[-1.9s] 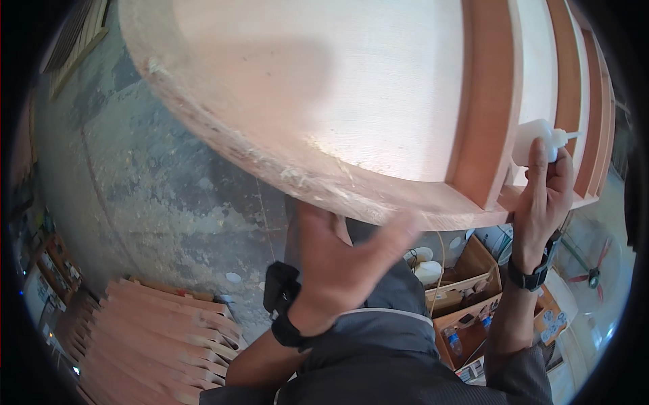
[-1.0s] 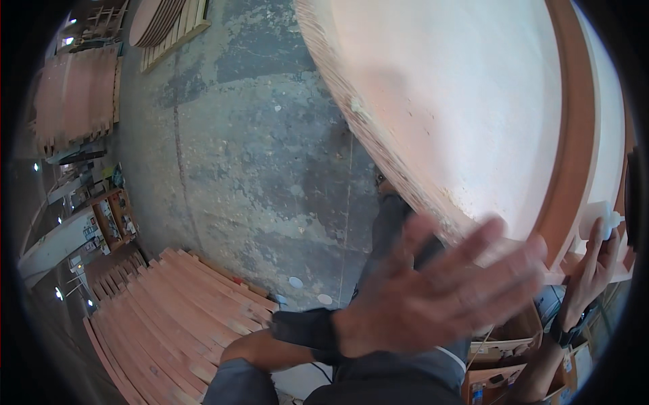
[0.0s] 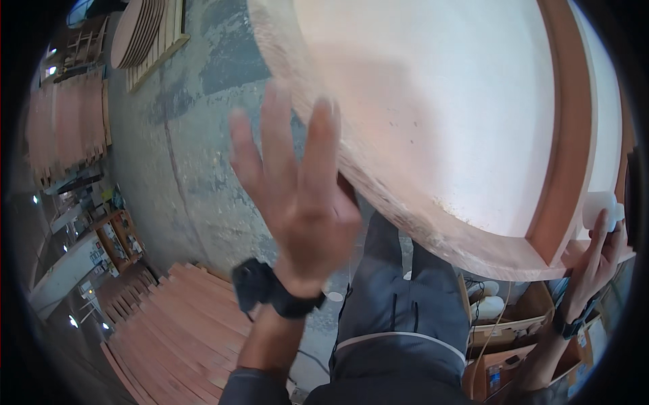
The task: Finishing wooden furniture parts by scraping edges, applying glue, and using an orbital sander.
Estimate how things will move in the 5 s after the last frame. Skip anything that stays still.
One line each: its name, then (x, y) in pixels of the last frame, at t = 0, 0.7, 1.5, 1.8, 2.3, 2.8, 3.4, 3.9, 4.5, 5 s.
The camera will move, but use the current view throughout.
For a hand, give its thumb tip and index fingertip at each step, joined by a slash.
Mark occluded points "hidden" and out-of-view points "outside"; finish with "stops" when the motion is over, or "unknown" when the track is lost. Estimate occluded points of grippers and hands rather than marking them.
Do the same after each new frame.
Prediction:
small white plastic glue bottle: (600, 211) (604, 217) (534, 327) (460, 333) (476, 339) (427, 328) (428, 329) (429, 335) (430, 337) (427, 329)
left hand: (313, 162)/(267, 107) (365, 239)/(426, 209) (358, 298)/(383, 296) (405, 306)/(436, 283) (415, 286)/(456, 270) (335, 257)/(346, 242) (312, 253)/(327, 237) (315, 251)/(324, 240) stops
right hand: (604, 221)/(605, 208) (608, 224)/(612, 214) (530, 339)/(549, 314) (445, 349)/(471, 325) (473, 355)/(487, 333) (424, 339)/(439, 319) (430, 337)/(440, 321) (438, 341)/(439, 328) (446, 338)/(440, 330) (430, 335)/(437, 321)

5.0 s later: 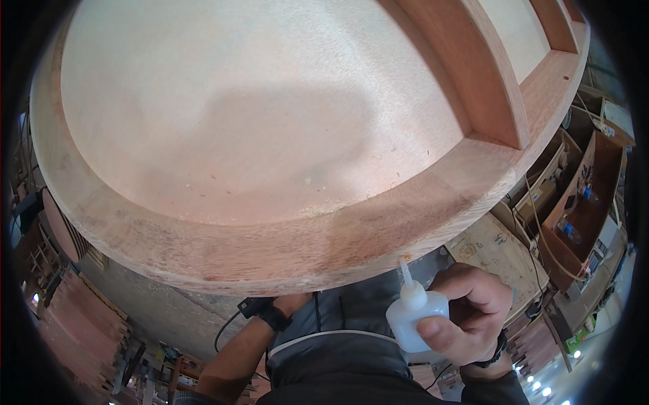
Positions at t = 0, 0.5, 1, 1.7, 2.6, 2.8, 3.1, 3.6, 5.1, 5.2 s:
small white plastic glue bottle: (417, 319) (416, 317) (403, 325) (396, 328) (396, 328) (392, 330) (388, 333) (385, 328) (358, 315) (357, 314)
right hand: (418, 328)/(429, 298) (416, 331)/(427, 300) (401, 339)/(417, 304) (392, 341)/(410, 309) (394, 341)/(412, 307) (386, 347)/(406, 311) (382, 351)/(404, 314) (380, 346)/(401, 310) (348, 336)/(372, 299) (348, 335)/(373, 297)

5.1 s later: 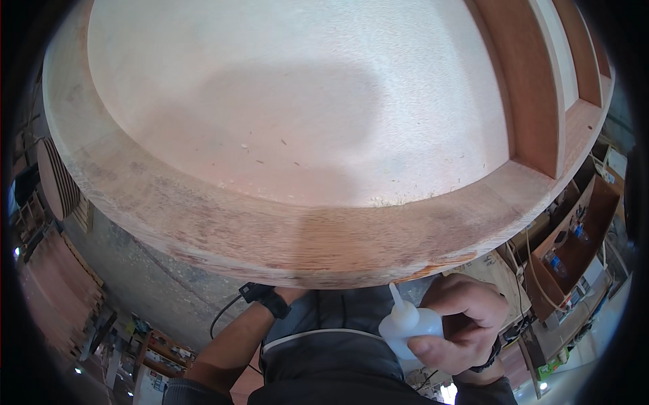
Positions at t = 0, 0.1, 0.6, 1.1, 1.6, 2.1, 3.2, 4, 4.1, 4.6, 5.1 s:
small white plastic glue bottle: (411, 329) (411, 329) (413, 325) (410, 323) (408, 322) (399, 323) (395, 318) (377, 315) (379, 321) stops
right hand: (403, 350)/(422, 314) (405, 348)/(424, 312) (409, 343)/(426, 309) (407, 340)/(424, 306) (405, 345)/(419, 308) (393, 341)/(411, 305) (387, 338)/(409, 301) (373, 337)/(395, 301) (374, 340)/(395, 303) (377, 338)/(397, 305) (371, 340)/(394, 305)

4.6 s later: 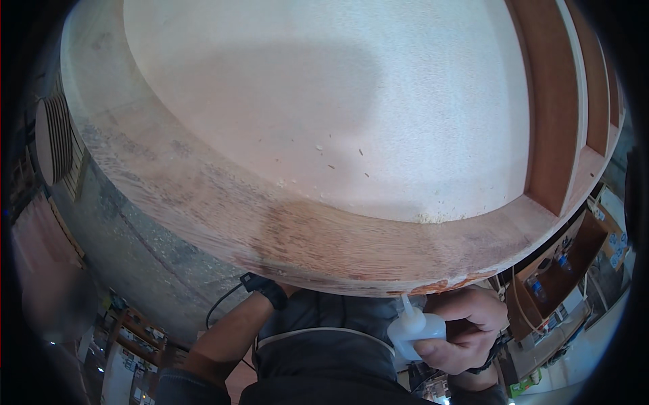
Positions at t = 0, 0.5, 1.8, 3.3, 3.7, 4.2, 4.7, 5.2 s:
small white plastic glue bottle: (416, 332) (415, 334) (404, 349) (347, 365) (352, 373) (351, 378) (352, 383) (354, 384)
right hand: (410, 350)/(426, 320) (407, 352)/(425, 321) (400, 366)/(418, 336) (343, 380)/(363, 347) (351, 386)/(367, 357) (351, 389)/(365, 360) (353, 392)/(369, 363) (359, 394)/(371, 364)

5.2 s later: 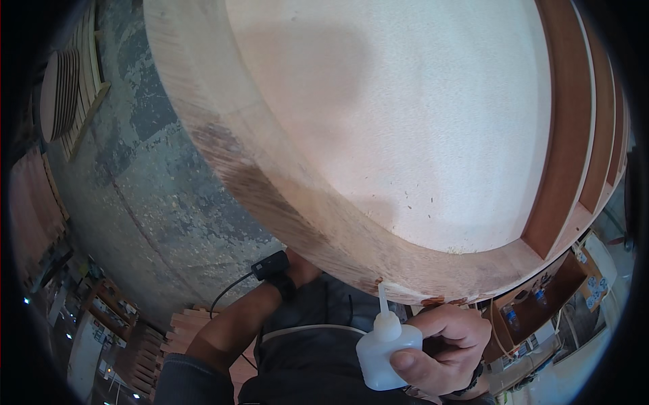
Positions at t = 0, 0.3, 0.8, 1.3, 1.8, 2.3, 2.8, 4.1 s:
small white plastic glue bottle: (388, 354) (388, 355) (391, 355) (394, 358) (396, 359) (383, 351) (387, 350) (403, 351)
right hand: (397, 361)/(400, 338) (396, 359)/(400, 339) (399, 359)/(404, 337) (403, 360)/(404, 341) (406, 361)/(407, 341) (388, 354)/(395, 341) (392, 358)/(396, 336) (411, 354)/(413, 338)

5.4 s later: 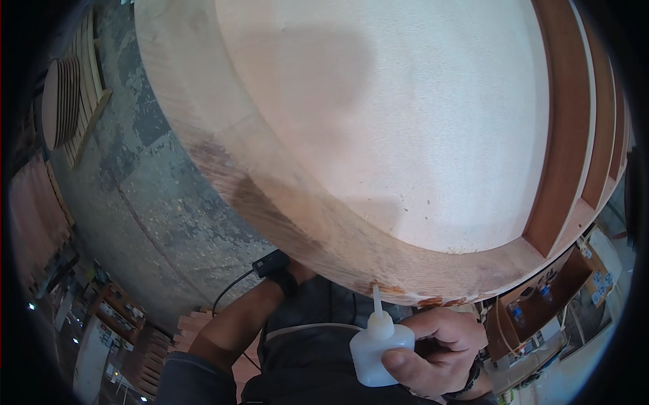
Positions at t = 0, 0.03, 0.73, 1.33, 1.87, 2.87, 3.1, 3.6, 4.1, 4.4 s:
small white plastic glue bottle: (381, 352) (381, 353) (396, 351) (405, 352) (414, 353) (428, 341) (436, 330) (473, 317) (508, 320) (504, 302)
left hand: (326, 256)/(325, 242) (326, 256)/(325, 242) (323, 260)/(324, 241) (332, 260)/(335, 234) (328, 258)/(332, 235) (308, 255)/(310, 239) (307, 254)/(308, 240) (319, 258)/(320, 245) (362, 267)/(362, 251) (391, 269)/(392, 250)
right hand: (387, 356)/(392, 337) (389, 357)/(392, 337) (403, 358)/(405, 341) (409, 357)/(415, 342) (417, 356)/(422, 341) (426, 357)/(435, 335) (433, 343)/(441, 324) (471, 325)/(477, 310) (507, 325)/(511, 314) (504, 309)/(505, 301)

